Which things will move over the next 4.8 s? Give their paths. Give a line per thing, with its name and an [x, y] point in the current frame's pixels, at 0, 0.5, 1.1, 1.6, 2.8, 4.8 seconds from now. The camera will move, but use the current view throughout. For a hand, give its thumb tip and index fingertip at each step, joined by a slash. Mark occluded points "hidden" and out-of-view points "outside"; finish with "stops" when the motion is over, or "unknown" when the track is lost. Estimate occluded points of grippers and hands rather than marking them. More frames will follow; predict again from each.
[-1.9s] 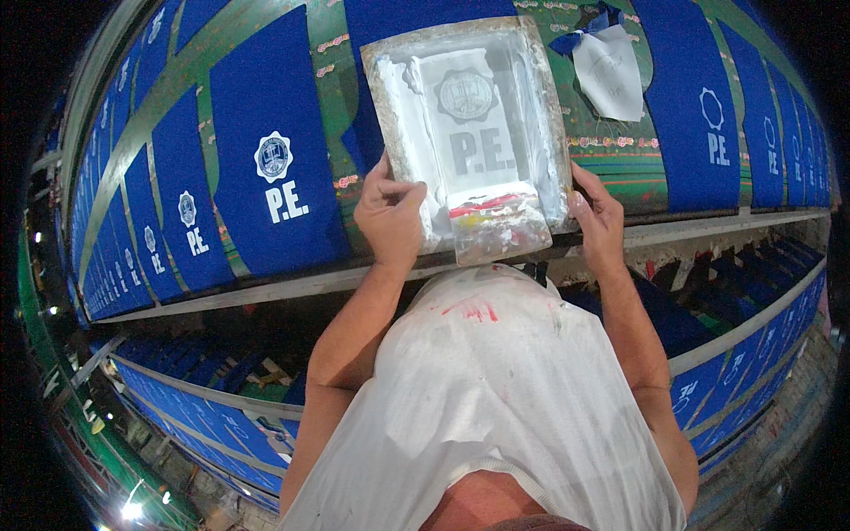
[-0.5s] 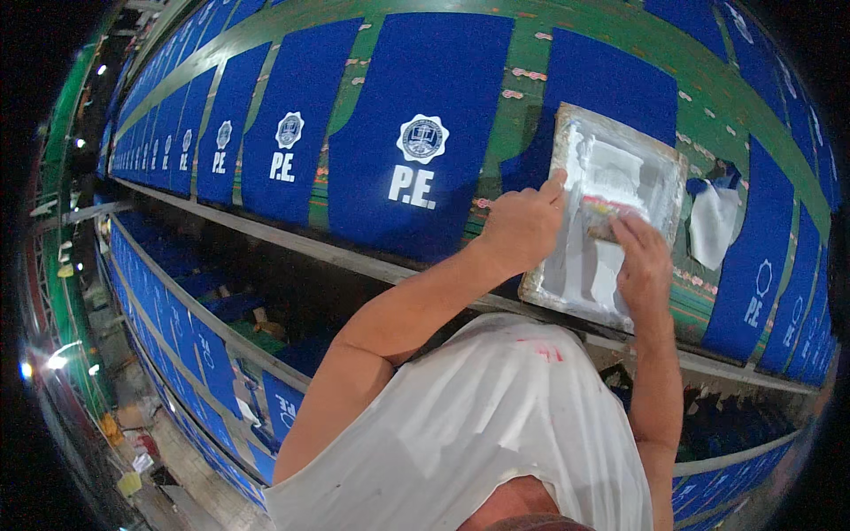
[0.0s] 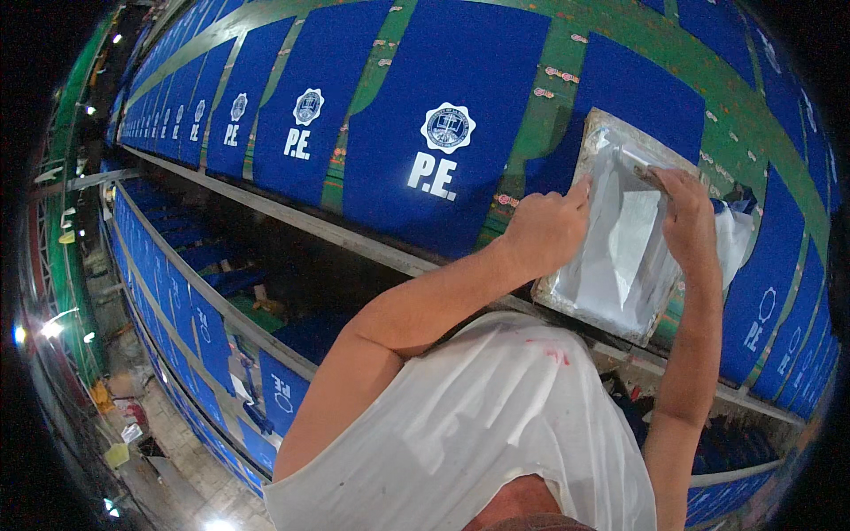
ink-stained squeegee: [657, 178] [601, 307] [544, 389] [544, 389] [599, 317] [621, 265]
left hand: [572, 223]/[577, 206] [569, 221]/[580, 196] [557, 212]/[577, 189] [562, 208]/[590, 191] [548, 201]/[577, 184] [553, 190]/[579, 175]
right hand: [673, 202]/[655, 167] [610, 340]/[602, 310] [427, 519]/[429, 524] [470, 525]/outside [609, 342]/[604, 311] [629, 292]/[623, 267]

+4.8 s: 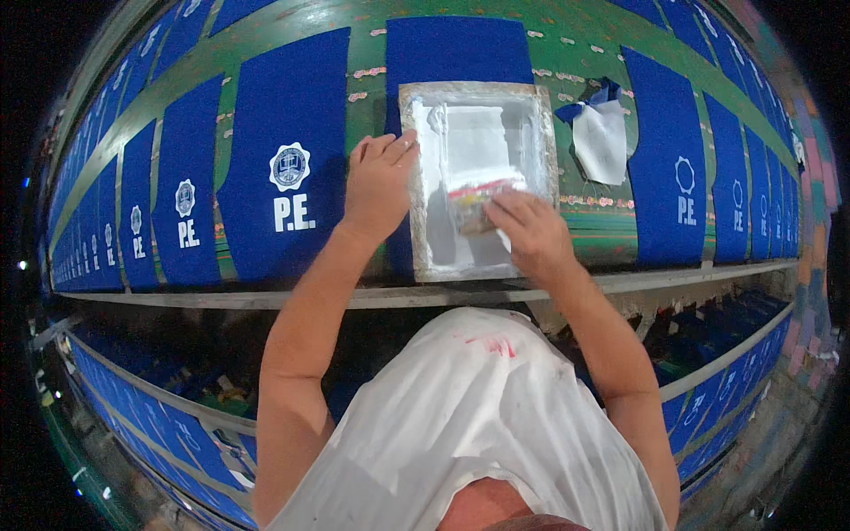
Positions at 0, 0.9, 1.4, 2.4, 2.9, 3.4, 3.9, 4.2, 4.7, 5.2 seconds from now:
wooden screen printing frame: [479, 178] [480, 173] [478, 173] [479, 174] [477, 175] [479, 173] [479, 169] [482, 169] [483, 160] [608, 159]
ink-stained squeegee: [486, 206] [487, 248] [475, 92] [479, 121] [483, 250] [486, 261] stops
left hand: [397, 172]/[415, 146] [402, 169]/[416, 143] [405, 166]/[415, 145] [404, 168]/[417, 144] [410, 176]/[408, 146] [419, 212]/[401, 174] [416, 219]/[418, 203] [418, 219]/[420, 214] [408, 210]/[405, 202] [532, 198]/[534, 183]
right hand: [513, 227]/[490, 207] [516, 271]/[489, 249] [508, 107]/[485, 90] [512, 129]/[487, 115] [510, 275]/[486, 251] [541, 81]/[520, 65] [515, 28]/[482, 52] [566, 41]/[524, 46] [555, 227]/[542, 206] [653, 237]/[640, 210]

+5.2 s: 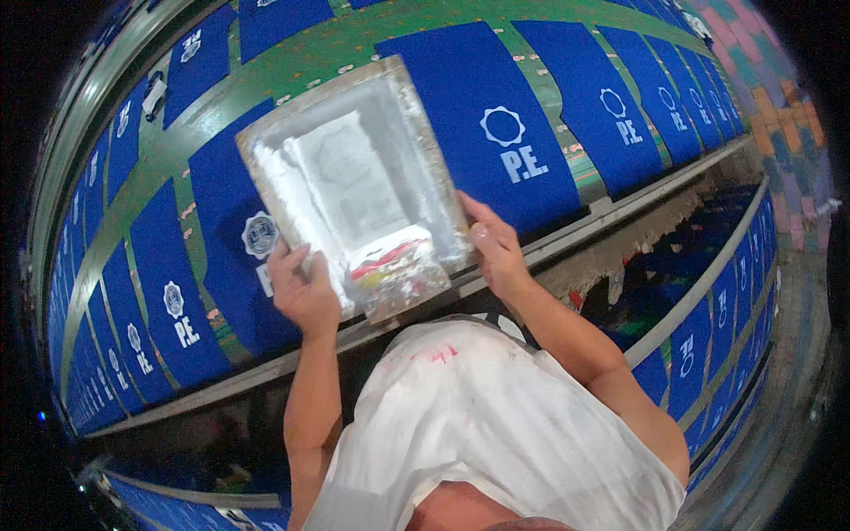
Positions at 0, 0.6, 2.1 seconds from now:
wooden screen printing frame: [356, 183] [511, 148] [502, 153]
ink-stained squeegee: [397, 280] [397, 280] [526, 227]
left hand: [318, 257]/[304, 247] [483, 196]/[483, 188] [471, 195]/[468, 198]
right hand: [470, 226]/[457, 200] [595, 180]/[581, 164] [581, 225]/[573, 197]

